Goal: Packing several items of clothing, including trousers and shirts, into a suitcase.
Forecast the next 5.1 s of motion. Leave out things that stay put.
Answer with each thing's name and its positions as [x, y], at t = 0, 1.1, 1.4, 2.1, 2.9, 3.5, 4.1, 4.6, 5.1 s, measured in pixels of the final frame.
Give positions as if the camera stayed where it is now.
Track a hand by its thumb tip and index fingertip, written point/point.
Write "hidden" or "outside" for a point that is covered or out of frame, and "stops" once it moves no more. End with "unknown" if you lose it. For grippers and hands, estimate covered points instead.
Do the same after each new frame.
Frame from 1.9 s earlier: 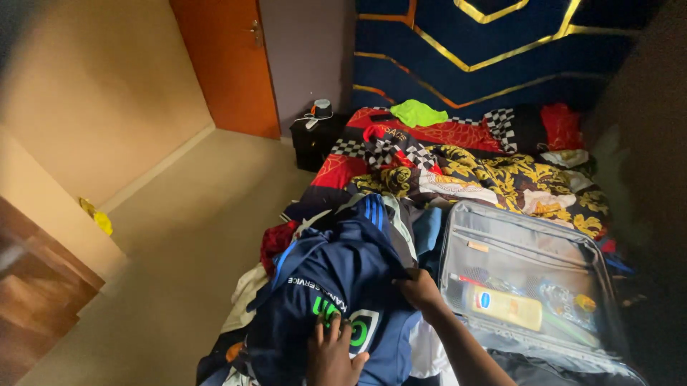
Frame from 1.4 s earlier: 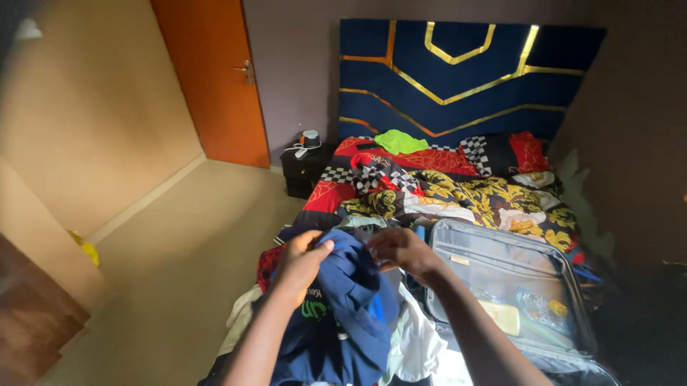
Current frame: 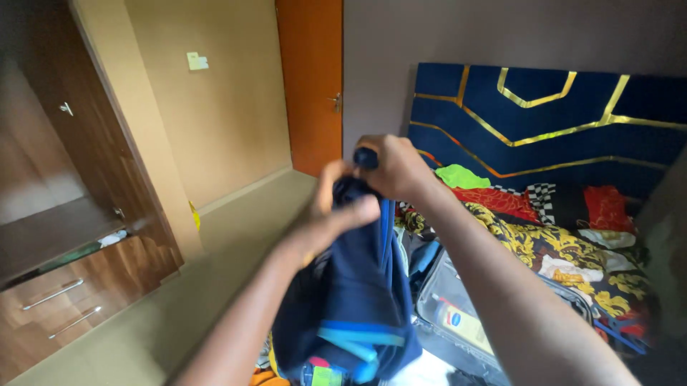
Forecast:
navy polo shirt with blue trim: [349, 284] [289, 297] [306, 267] [290, 269] [257, 254] [307, 234] [311, 251] [320, 282] [331, 269]
left hand: [369, 206]/[355, 164] [237, 247]/[244, 228] [248, 245]/[245, 224] [240, 179]/[250, 187] [281, 184]/[304, 177] [279, 181]/[279, 169] [301, 170]/[313, 163] [314, 228]/[332, 197] [350, 218]/[337, 201]
right hand: [353, 174]/[355, 149] [385, 241]/[371, 225] [393, 146]/[406, 158] [397, 194]/[405, 194] [310, 231]/[321, 157] [348, 142]/[355, 138] [397, 150]/[379, 179] [358, 185]/[354, 194] [377, 246]/[380, 267]

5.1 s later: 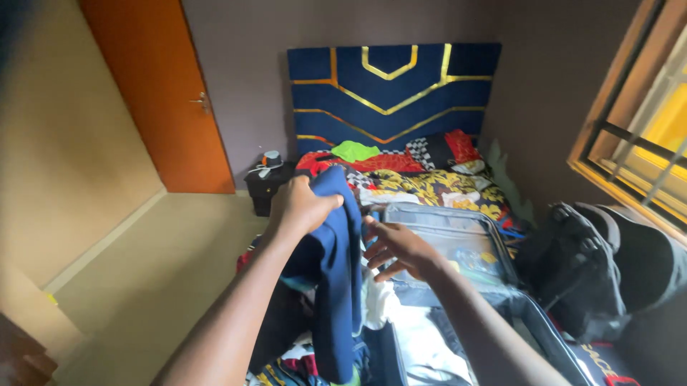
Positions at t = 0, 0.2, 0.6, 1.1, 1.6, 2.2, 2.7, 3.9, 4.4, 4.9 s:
navy polo shirt with blue trim: [333, 257] [372, 211] [463, 197] [504, 281] outside [450, 372] [448, 371] [436, 367] [423, 348] [423, 348]
black T-shirt with white logo: [281, 322] [281, 322] [281, 322] [281, 322] [281, 322] [281, 322] [281, 322] [281, 322] [342, 225] [320, 170]
left hand: [338, 202]/[313, 191] [375, 165]/[354, 161] [406, 173]/[407, 179] [424, 299]/[416, 305] [415, 351]/[405, 358] outside/[419, 362] outside/[412, 367] [419, 385]/[410, 376] [353, 306]/[347, 287] [311, 240]/[303, 250]
right hand: [367, 219]/[366, 240] [394, 219]/[370, 247] [493, 194]/[441, 198] [485, 278]/[486, 284] outside outside [472, 378]/[464, 383] [452, 373]/[451, 353] [408, 307]/[407, 306] [331, 261]/[324, 240]

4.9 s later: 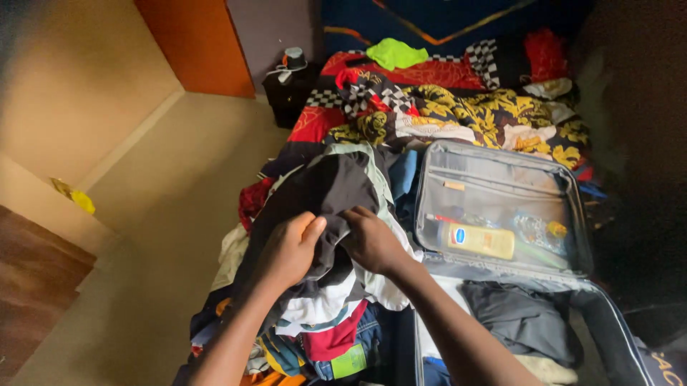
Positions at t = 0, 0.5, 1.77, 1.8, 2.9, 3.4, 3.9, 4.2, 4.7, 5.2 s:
black T-shirt with white logo: [313, 214] [326, 194] [294, 214] [295, 220] [265, 228] [305, 141] [330, 156] [330, 184] [357, 219] [331, 172]
left hand: [322, 221]/[312, 231] [325, 157]/[320, 153] outside outside [228, 121]/[275, 98] [193, 20]/[151, 1] outside [247, 9]/[279, 28] [369, 173]/[351, 106] [391, 63]/[307, 34]
right hand: [346, 244]/[340, 216] [374, 191]/[371, 144] [435, 48]/[385, 22] [449, 48]/[386, 18] [306, 187]/[345, 146] outside outside [477, 44]/[336, 122] outside/[374, 74] [424, 173]/[387, 226]

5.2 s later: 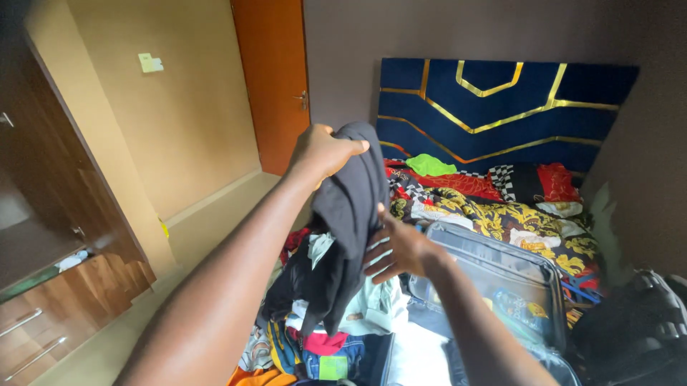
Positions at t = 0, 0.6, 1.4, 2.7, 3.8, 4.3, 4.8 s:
black T-shirt with white logo: [346, 220] [401, 224] [496, 367] outside outside outside outside
pale green shirt: [370, 300] [370, 300] [370, 300] [370, 300] [370, 300] [370, 300] [343, 252]
left hand: [362, 149]/[330, 135] [321, 227]/[318, 247] [448, 360]/[442, 355] outside outside [401, 333]/[399, 325] [386, 299]/[394, 258]
right hand: [382, 207]/[366, 246] [402, 189]/[399, 180] [518, 361]/[517, 355] outside outside [403, 337]/[407, 328] [386, 292]/[389, 281]

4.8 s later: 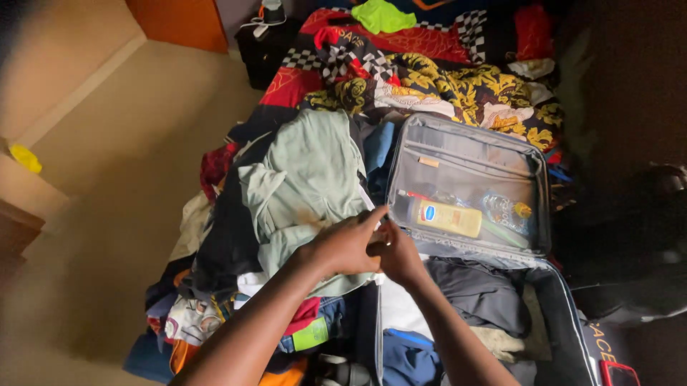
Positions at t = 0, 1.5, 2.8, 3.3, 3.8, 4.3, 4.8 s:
pale green shirt: [306, 193] [379, 192] [412, 152] [431, 141] [447, 172] [453, 220] [456, 160]
left hand: [379, 268]/[382, 206] [407, 73]/[413, 35] [399, 65]/[432, 9] [585, 16]/outside outside/[468, 5] [466, 177]/[475, 136] [550, 82]/[523, 69]
right hand: [373, 248]/[374, 232] outside [634, 13]/outside outside [676, 97]/[516, 121] [597, 69]/[524, 115] [504, 198]/[445, 212]

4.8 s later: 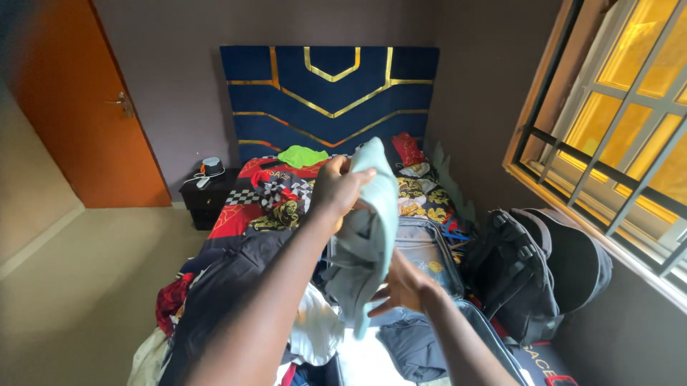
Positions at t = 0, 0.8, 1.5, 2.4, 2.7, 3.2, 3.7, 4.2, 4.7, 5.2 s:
pale green shirt: [365, 231] [363, 224] [439, 348] [447, 339] [446, 332] [447, 329] [448, 332] [437, 339] [422, 349] [422, 349]
dark charcoal garment: [225, 295] [225, 295] [225, 295] [225, 295] [225, 295] [225, 295] [225, 295] [225, 295] [241, 300] [253, 288]
left hand: [372, 177]/[361, 174] [335, 277]/[356, 294] [402, 350]/[399, 351] [435, 360]/[421, 329] [434, 351]/[420, 321] [434, 348]/[421, 320] [436, 347]/[420, 319] [409, 347]/[404, 337] [263, 348]/[249, 315] [225, 353]/[231, 343]
right hand: [386, 239]/[364, 263] [388, 201]/[382, 198] [457, 337]/[451, 336] [433, 346]/[433, 324] [432, 339]/[431, 317] [432, 335]/[432, 314] [432, 335]/[431, 312] [434, 351]/[433, 327] [336, 303]/[337, 298] [263, 325]/[257, 322]

